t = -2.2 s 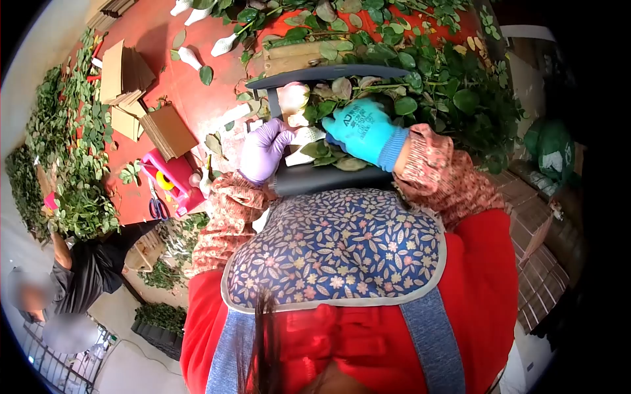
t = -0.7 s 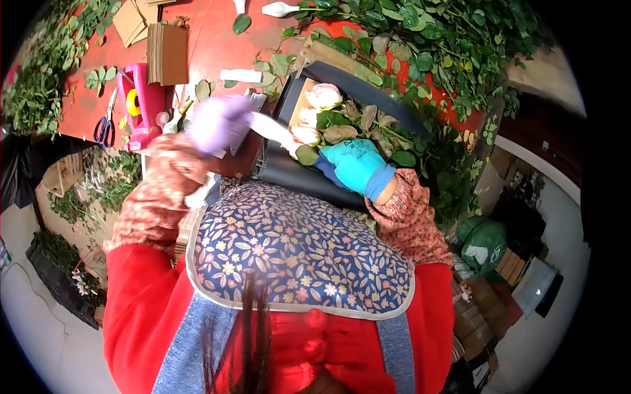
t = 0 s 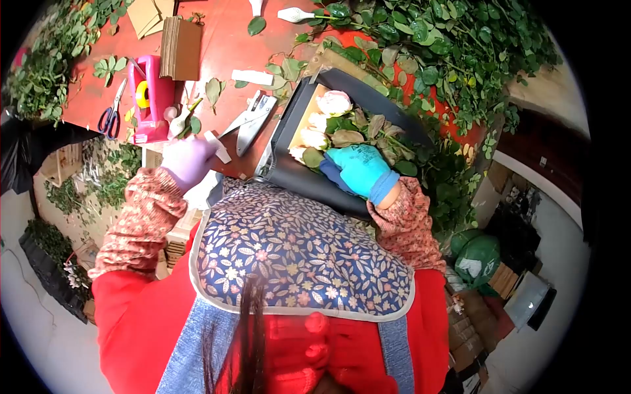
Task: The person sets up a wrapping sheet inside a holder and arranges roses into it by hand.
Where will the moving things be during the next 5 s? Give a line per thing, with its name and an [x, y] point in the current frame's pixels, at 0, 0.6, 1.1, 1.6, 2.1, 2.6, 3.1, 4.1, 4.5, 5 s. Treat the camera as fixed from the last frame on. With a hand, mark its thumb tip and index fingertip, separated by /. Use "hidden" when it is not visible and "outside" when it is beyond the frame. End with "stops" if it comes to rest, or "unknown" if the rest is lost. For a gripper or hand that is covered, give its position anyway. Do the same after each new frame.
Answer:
left hand: [207, 156]/[211, 148] [285, 131]/[299, 115] [294, 145]/[302, 108] [297, 155]/[314, 104] [298, 148]/[315, 107] [308, 150]/[321, 141] [303, 151]/[321, 144] [299, 157]/[317, 148] [303, 160]/[339, 134] [309, 167]/[343, 138]
right hand: [322, 165]/[333, 164] [324, 166]/[334, 164] [320, 168]/[332, 168] [325, 164]/[335, 164] [331, 159]/[328, 140] [343, 152]/[342, 137] [359, 132]/[363, 113] [355, 135]/[348, 119] [356, 141]/[347, 120] [364, 148]/[364, 118]

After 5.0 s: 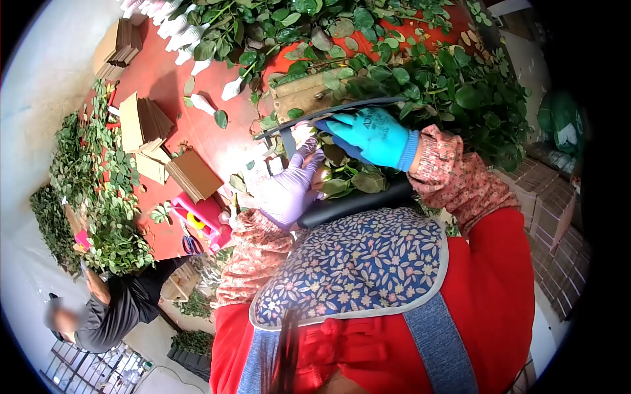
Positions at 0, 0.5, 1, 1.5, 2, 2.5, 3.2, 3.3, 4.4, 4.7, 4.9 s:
pale pink rose: [303, 131] [299, 133] [302, 137] [301, 140] [310, 144] [302, 137] [292, 133] stops
cream pink rose: hidden hidden hidden hidden hidden [309, 175] [288, 178] [288, 176] [305, 166] [306, 165] [306, 161]
left hand: [315, 193]/[319, 154] [314, 195]/[314, 148] [314, 200]/[313, 148] [312, 199]/[314, 155] [324, 204]/[318, 155] [308, 188]/[299, 156] [293, 201]/[288, 181] [292, 203]/[293, 187] [282, 192]/[284, 169] [282, 191]/[288, 168] [287, 185]/[288, 166]
right hand: [343, 144]/[319, 125] [343, 141]/[316, 126] [347, 147]/[326, 134] [383, 201]/[362, 190] [420, 261]/[411, 260] [409, 242]/[407, 234] [328, 191]/[315, 180] [318, 190]/[304, 177] [340, 172]/[328, 158] [340, 170]/[326, 156] [339, 167]/[327, 151]

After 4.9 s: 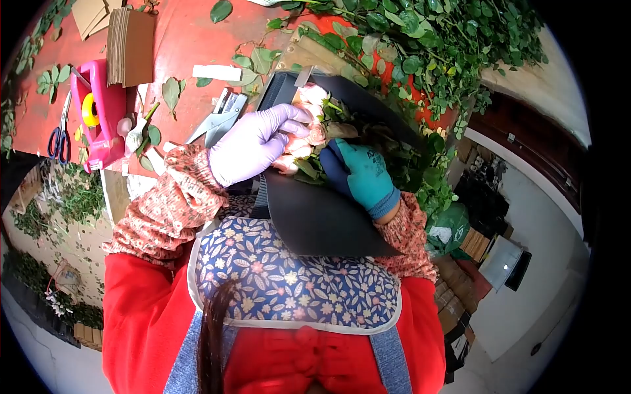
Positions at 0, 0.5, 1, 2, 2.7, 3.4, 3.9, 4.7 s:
cream pink rose: [314, 135] [312, 132] [329, 138] [353, 155] [522, 304] [499, 359] [490, 387] hidden
left hand: [282, 144]/[306, 127] [314, 145]/[306, 125] [334, 147]/[328, 138] [309, 149]/[320, 134] [308, 149]/[318, 138] [307, 152]/[318, 144] [292, 149]/[303, 140] [260, 117]/[279, 102]
right hand: [334, 162]/[331, 141] [332, 161]/[334, 140] [340, 160]/[345, 140] [354, 158]/[357, 133] [512, 269]/[514, 258] [506, 328]/[508, 326] [481, 347]/[484, 346] [391, 202]/[378, 187]

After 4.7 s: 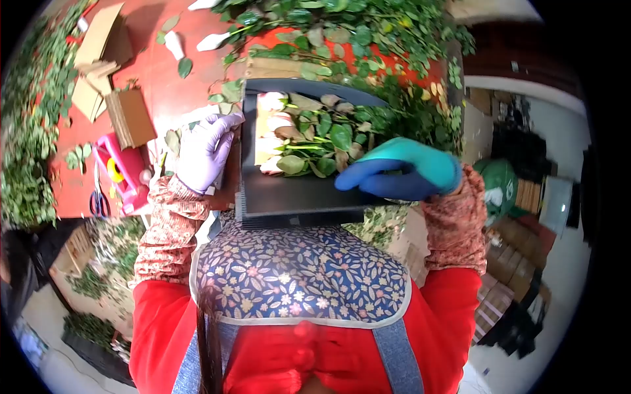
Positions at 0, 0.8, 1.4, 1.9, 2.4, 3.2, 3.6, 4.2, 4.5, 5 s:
peach pink rose: [269, 144] [292, 160] [298, 152] [327, 177] [357, 179] [325, 190] [325, 189] [319, 190] [318, 188] [314, 188]
peach rose: [280, 123] [280, 123] [280, 123] [280, 123] [279, 151] [296, 163] [306, 163] [327, 142] [333, 149] [333, 156]
left hand: [235, 137]/[245, 119] [273, 171]/[281, 156] [276, 166]/[282, 149] [250, 172]/[263, 171] [268, 171]/[276, 137] [296, 173]/[299, 153] [304, 171]/[307, 152] [327, 163]/[324, 137] [326, 163]/[330, 147] [323, 165]/[334, 152]
right hand: [371, 180]/[352, 169] [310, 170]/[316, 160] [312, 166]/[320, 156] [344, 188]/[346, 177] [366, 196]/[355, 183] [339, 200]/[338, 190] [340, 199]/[334, 187] [343, 194]/[342, 182] [341, 193]/[336, 180] [336, 195]/[332, 179]

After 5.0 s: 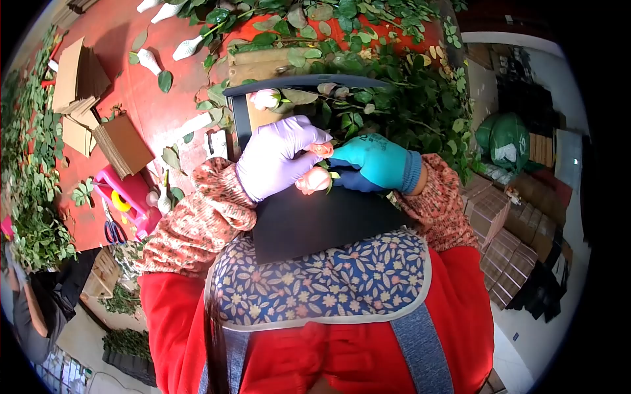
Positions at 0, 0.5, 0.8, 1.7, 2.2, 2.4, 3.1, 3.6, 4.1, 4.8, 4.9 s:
peach pink rose: [314, 179] [313, 180] [311, 179] [388, 164] hidden hidden hidden hidden hidden hidden hidden
peach rose: [321, 149] [319, 151] [314, 139] [300, 130] [348, 124] [350, 123] [367, 140] [355, 139] [360, 121] [343, 138] [352, 136]
left hand: [316, 157]/[325, 141] [319, 152]/[323, 143] [315, 150]/[318, 132] [311, 140]/[305, 113] [346, 141]/[349, 78] [347, 141]/[345, 71] [351, 150]/[369, 90] [347, 145]/[353, 89] [270, 145]/[271, 143] [321, 163]/[342, 118] [335, 158]/[351, 122]
right hand: [337, 184]/[329, 167] [333, 186]/[324, 167] [329, 185]/[328, 170] [398, 180]/[391, 169] [356, 148]/[351, 120] [353, 138]/[351, 117] [356, 143]/[355, 122] [352, 143]/[355, 125] [358, 134]/[361, 112] [339, 136]/[332, 119] [339, 141]/[329, 121]

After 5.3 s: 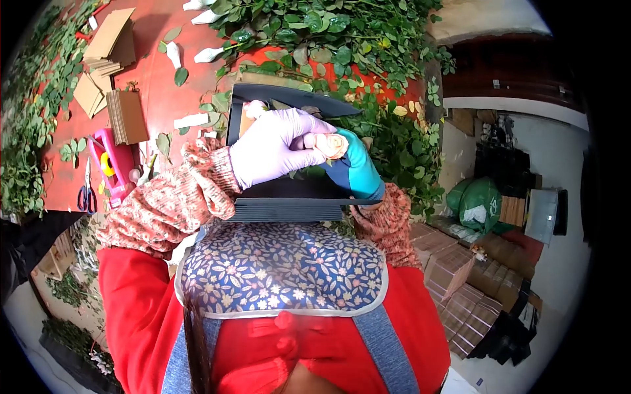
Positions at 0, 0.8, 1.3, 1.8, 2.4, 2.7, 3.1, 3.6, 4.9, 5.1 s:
pale pink rose: [254, 109] [254, 109] [254, 109] [254, 109] [254, 109] [254, 109] [262, 121] [274, 138] [268, 129] [268, 129]
pink rose: hidden [256, 168] hidden hidden hidden hidden hidden hidden [251, 170] [248, 181]
peach rose: [332, 146] [339, 142] [335, 146] [298, 173] [538, 254] [534, 294] [543, 139] [310, 71] stops
left hand: [320, 158]/[330, 132] [272, 156]/[283, 136] [259, 180]/[276, 158] [253, 174]/[269, 163] [254, 162]/[279, 146] [254, 156]/[274, 142] [270, 137]/[276, 130] [254, 181]/[276, 156] [236, 176]/[230, 154] [232, 176]/[231, 156]
right hand: [313, 157]/[308, 138] [332, 149]/[324, 140] [328, 159]/[327, 134] [338, 187]/[342, 165] [521, 238]/[523, 233] [535, 260]/[532, 263] [527, 147]/[522, 131] [406, 108]/[391, 88] [285, 176]/[279, 164] [279, 187]/[283, 182]

